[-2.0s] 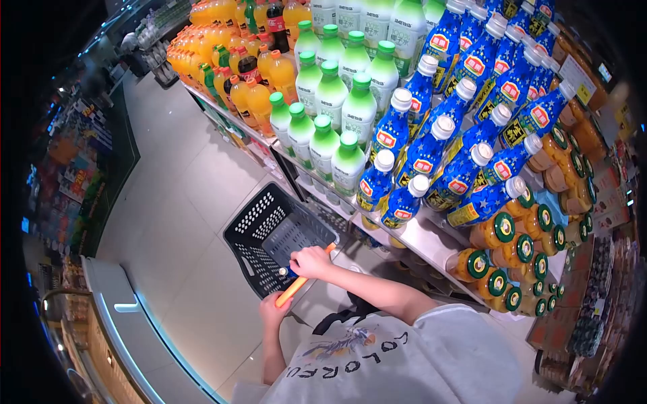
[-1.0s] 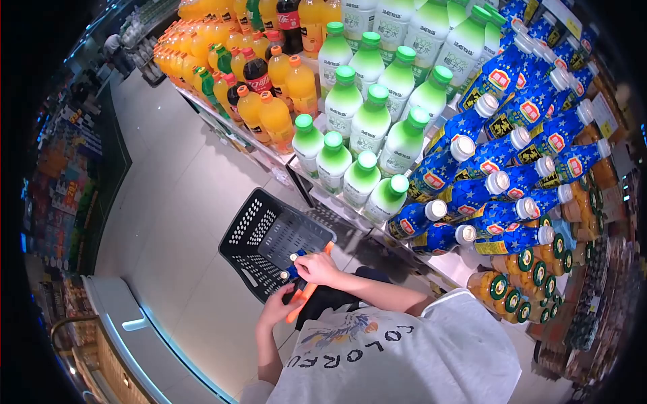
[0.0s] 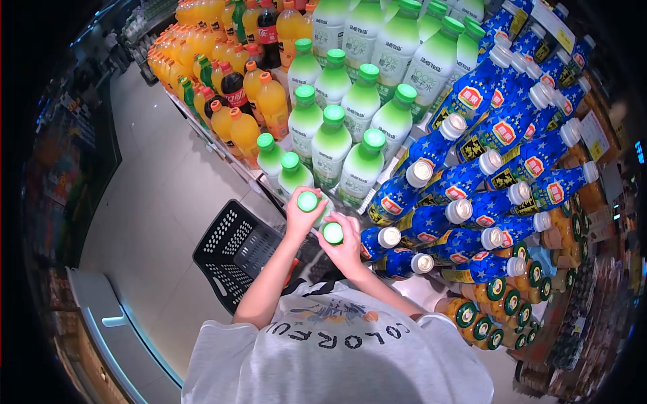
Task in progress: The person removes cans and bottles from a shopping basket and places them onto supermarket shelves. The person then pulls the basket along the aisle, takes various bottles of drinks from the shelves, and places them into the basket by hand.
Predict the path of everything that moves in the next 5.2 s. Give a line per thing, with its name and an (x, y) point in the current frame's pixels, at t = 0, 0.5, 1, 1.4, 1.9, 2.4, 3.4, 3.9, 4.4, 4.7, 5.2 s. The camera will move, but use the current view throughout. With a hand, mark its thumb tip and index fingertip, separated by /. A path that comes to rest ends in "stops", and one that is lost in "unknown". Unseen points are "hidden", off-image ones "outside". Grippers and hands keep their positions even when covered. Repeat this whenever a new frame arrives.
black shopping basket with orange handle: (235, 252) (235, 252) (235, 252) (235, 252) (235, 252) (235, 252) (235, 252) (205, 246) (203, 229) (199, 219) (196, 208)
white bottle with green cap: (311, 207) (305, 222) (226, 286) (198, 313) (211, 284) (247, 259) (214, 239) stops
white bottle with green cap: (332, 232) (339, 241) (340, 213) (335, 214) (262, 225) (268, 253) (238, 225) stops
left hand: (325, 201)/(316, 194) (315, 215)/(304, 210) (202, 277)/(190, 281) (164, 309)/(156, 312) (184, 267)/(177, 266) (236, 250)/(231, 251) (242, 272)/(237, 271) (242, 296)/(233, 285) (211, 275)/(205, 271) (197, 259)/(192, 256) (185, 243)/(180, 242)
right hand: (319, 234)/(331, 215) (326, 238)/(334, 231) (328, 206)/(337, 201) (310, 204)/(318, 201) (227, 219)/(229, 210) (252, 252)/(254, 245) (255, 265)/(256, 258) (235, 274)/(247, 269) (207, 257)/(220, 254) (191, 239)/(203, 237) (179, 222)/(190, 220)

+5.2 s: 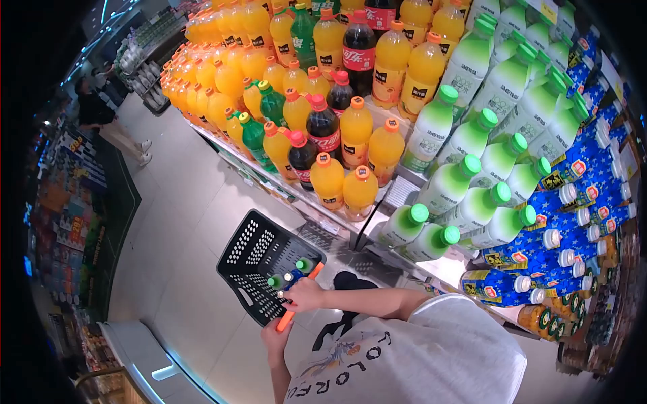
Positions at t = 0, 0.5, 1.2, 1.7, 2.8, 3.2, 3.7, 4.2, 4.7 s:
black shopping basket with orange handle: (268, 265) (267, 268) (267, 268) (267, 268) (267, 268) (267, 268) (267, 268) (227, 254) (224, 247)
orange juice bottle: (328, 182) (328, 182) (329, 192) (276, 211) (246, 253) (258, 259) (240, 227) stops
orange juice bottle: (360, 193) (360, 193) (346, 219) (353, 205) (256, 245) (266, 249) (249, 218) stops
left hand: (292, 323)/(283, 322) (278, 241)/(273, 229) (334, 181)/(325, 179) (248, 198)/(244, 204) (256, 250)/(254, 253) (273, 261)/(271, 263) (275, 273)/(266, 267) (263, 312)/(262, 304) (248, 299)/(243, 297)
right hand: (286, 306)/(297, 300) (328, 227)/(328, 216) (336, 215)/(342, 209) (351, 192)/(355, 191) (265, 247)/(264, 244) (276, 253)/(276, 248) (287, 258)/(284, 245) (269, 291)/(279, 282) (245, 266)/(254, 266)

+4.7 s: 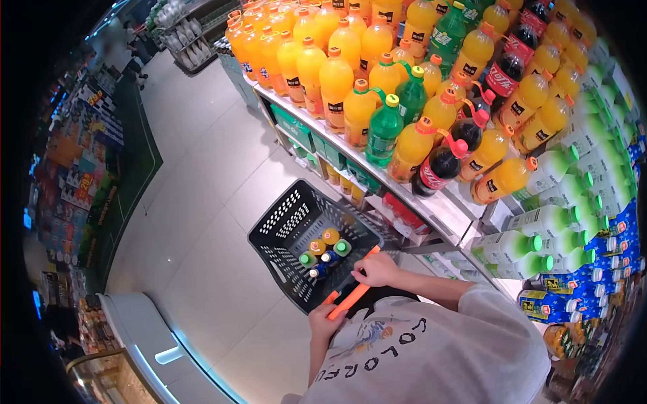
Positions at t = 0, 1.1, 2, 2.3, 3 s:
black shopping basket with orange handle: (311, 244) (296, 202) stops
orange juice and cola twin pack: (427, 161) (427, 161) (426, 175) (428, 175) (372, 175)
left hand: (347, 312)/(338, 308) (285, 237)/(284, 236) (424, 165)/(426, 147) (431, 158)/(427, 147) (363, 167)/(353, 161)
right hand: (354, 275)/(362, 275) (377, 199)/(374, 193) (440, 179)/(447, 161) (440, 173)/(448, 165) (387, 158)/(390, 150)

